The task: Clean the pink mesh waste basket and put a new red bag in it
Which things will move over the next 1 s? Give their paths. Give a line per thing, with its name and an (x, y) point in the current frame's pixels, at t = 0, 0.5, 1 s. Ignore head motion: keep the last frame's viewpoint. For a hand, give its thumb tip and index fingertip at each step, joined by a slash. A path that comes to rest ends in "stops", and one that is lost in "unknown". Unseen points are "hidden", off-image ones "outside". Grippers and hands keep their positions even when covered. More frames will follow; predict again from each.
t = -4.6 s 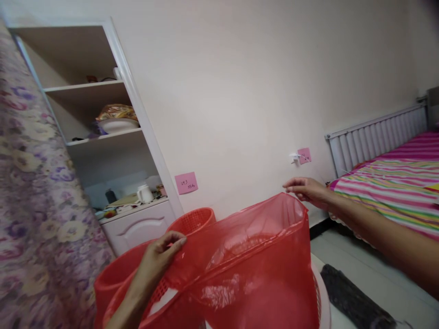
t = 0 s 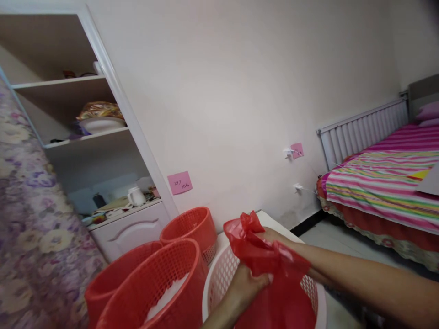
red plastic trash bag: (271, 279) (263, 276) (264, 286)
right hand: (247, 240)/(249, 243) (280, 284)/(261, 261) (250, 265)/(255, 268)

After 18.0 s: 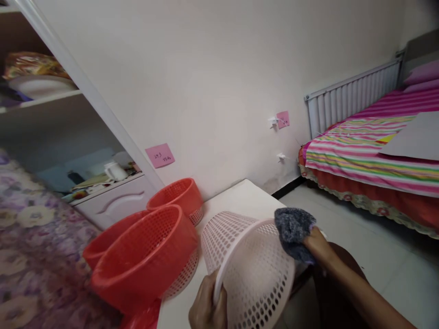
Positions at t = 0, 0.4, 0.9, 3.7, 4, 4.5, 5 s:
pink mesh waste basket: (246, 265) (245, 259) (249, 249) (269, 235) (257, 237) stops
dark gray cleaning cloth: (295, 232) (273, 250) (257, 288) (266, 268) (257, 272) (267, 261) (270, 246)
left hand: (220, 286)/(222, 277) (236, 268)/(235, 255) (240, 262)/(241, 250) (254, 266)/(253, 240) (241, 264)/(241, 231) (246, 259)/(247, 223) (245, 251)/(247, 218)
right hand: (291, 234)/(286, 226) (294, 256)/(276, 234) (257, 293)/(248, 282) (245, 249)/(238, 242) (261, 275)/(244, 269) (280, 264)/(265, 256) (280, 244)/(268, 244)

